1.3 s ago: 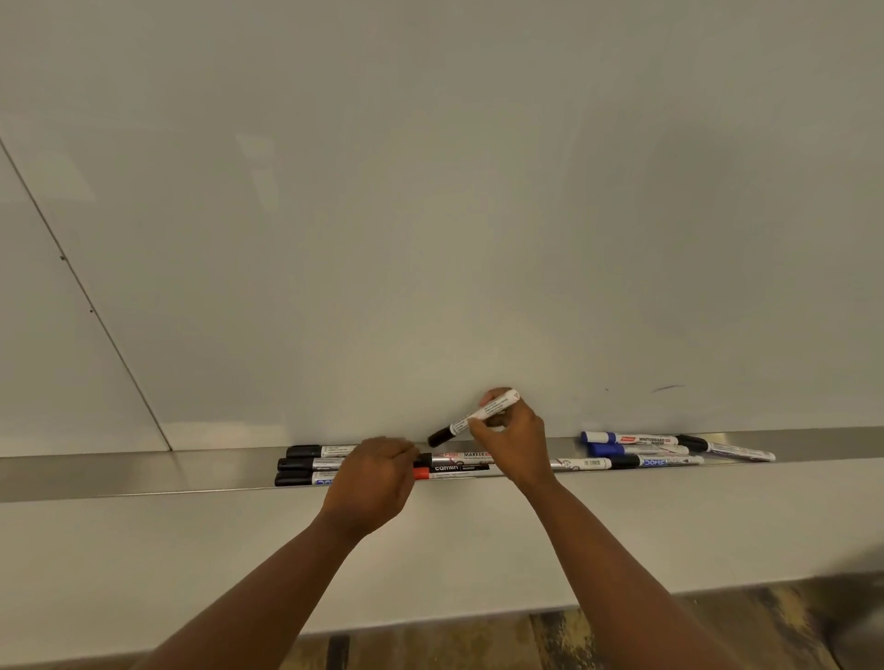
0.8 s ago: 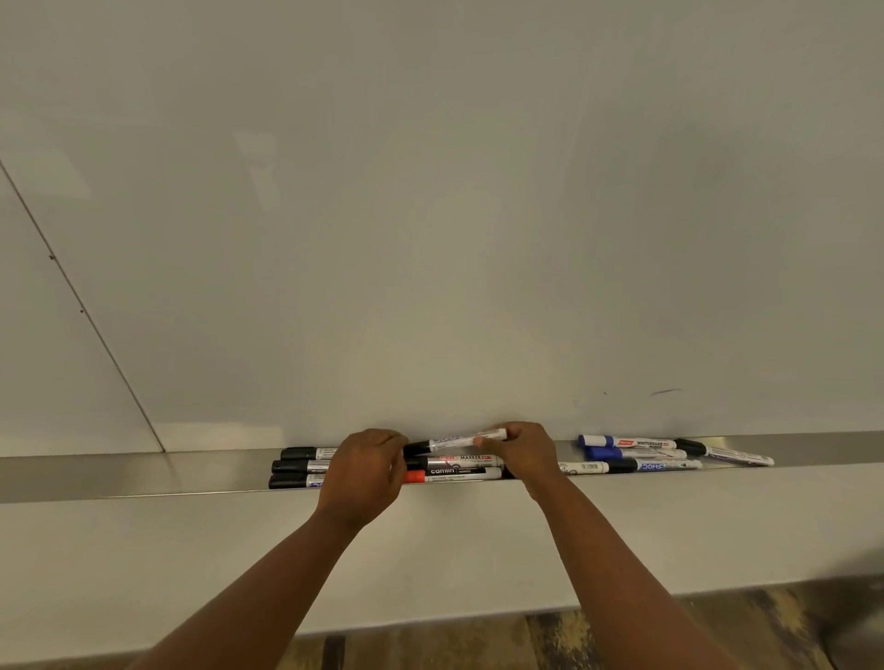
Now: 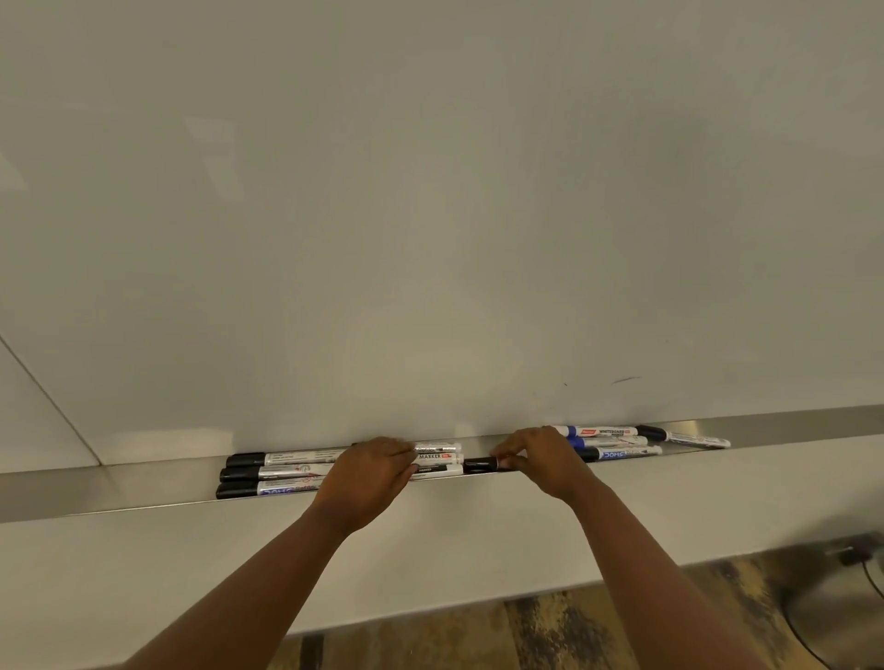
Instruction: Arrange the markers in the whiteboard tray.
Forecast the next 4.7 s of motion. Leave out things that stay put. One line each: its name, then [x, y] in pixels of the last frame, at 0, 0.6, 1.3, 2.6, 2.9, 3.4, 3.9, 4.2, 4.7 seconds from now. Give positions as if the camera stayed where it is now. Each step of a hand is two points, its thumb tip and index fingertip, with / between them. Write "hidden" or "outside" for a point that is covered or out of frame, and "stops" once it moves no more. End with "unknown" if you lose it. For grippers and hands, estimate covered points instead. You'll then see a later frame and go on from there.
black-capped marker with blue lettering: [619, 452] [618, 450] [622, 451] [532, 421] [509, 441] [517, 448] stops
blue-capped white marker: [606, 442] [606, 442] [606, 442] [606, 442] [606, 442] [606, 442] [612, 447] [611, 434] [515, 437]
left hand: [409, 484]/[414, 466] [452, 479]/[460, 461] [481, 487]/[483, 473] [456, 411]/[461, 422] [461, 419]/[464, 429] [480, 434]/[485, 432] [486, 441]/[492, 437] [485, 440]/[489, 433] [465, 431]/[473, 426]
right hand: [501, 458]/[489, 451] [588, 448]/[574, 436] [588, 459]/[577, 444] [501, 414]/[482, 408] [480, 442]/[462, 430] [502, 439]/[489, 435] [593, 449]/[583, 436] [596, 432]/[586, 424] [499, 443]/[484, 429]

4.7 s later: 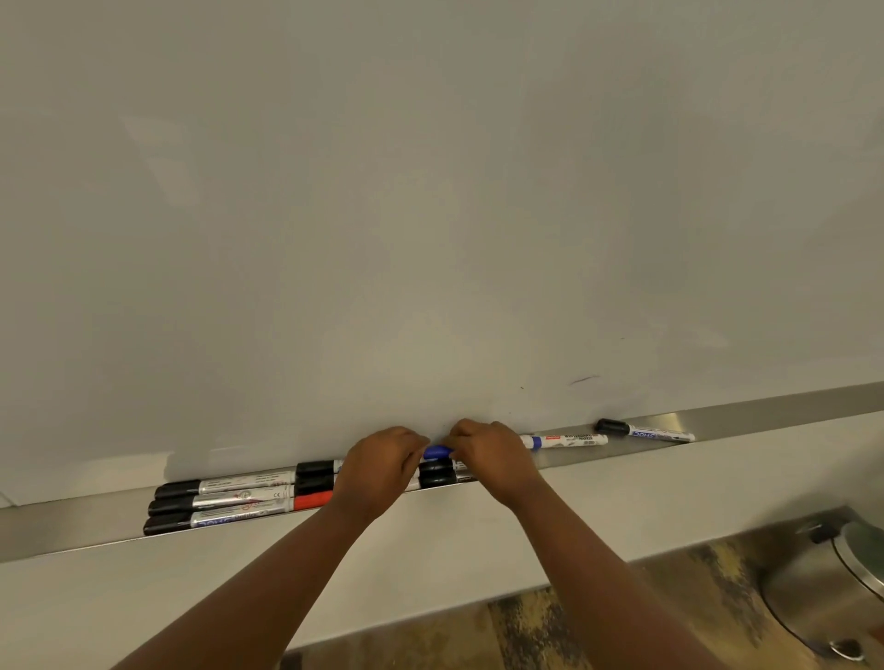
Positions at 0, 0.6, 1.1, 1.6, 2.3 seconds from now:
blue-capped white marker: [470, 448] [489, 446] [478, 446] stops
marker with blue-and-white cap: [559, 442] [561, 441] [576, 453] stops
black-capped marker with blue lettering: [645, 432] [645, 432] [645, 432] [642, 431] [576, 431]
left hand: [419, 443]/[428, 437] [435, 486]/[438, 474] [448, 456]/[451, 450] [460, 459]/[472, 437] [466, 452]/[478, 435]
right hand: [457, 452]/[441, 439] [554, 449]/[546, 436] [593, 451]/[558, 442] [634, 427]/[619, 408] [556, 434]/[542, 420]

